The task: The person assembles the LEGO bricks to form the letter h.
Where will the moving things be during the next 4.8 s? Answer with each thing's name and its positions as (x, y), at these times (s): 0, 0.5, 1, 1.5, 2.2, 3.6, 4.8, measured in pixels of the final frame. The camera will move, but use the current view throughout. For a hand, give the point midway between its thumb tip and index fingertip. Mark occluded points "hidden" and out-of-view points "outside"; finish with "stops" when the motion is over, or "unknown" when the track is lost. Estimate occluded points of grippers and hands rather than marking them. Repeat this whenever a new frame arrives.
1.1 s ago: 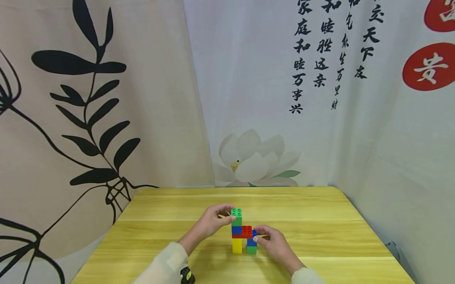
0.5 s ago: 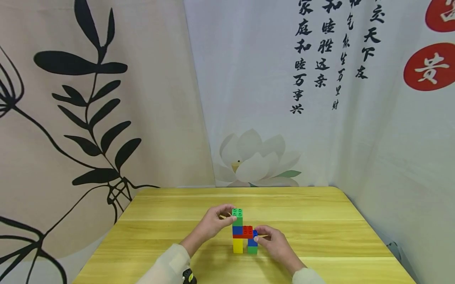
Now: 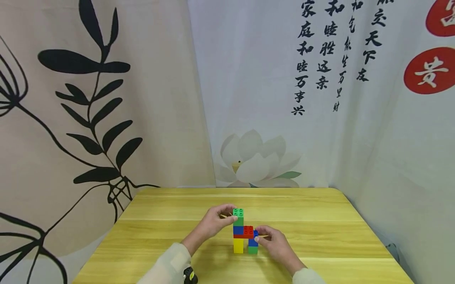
left hand: (234, 213) (232, 218) (231, 225) (231, 231) (231, 228) (230, 236) unknown
right hand: (250, 233) (250, 232) (249, 233) (250, 235) (250, 234) (249, 242) unknown

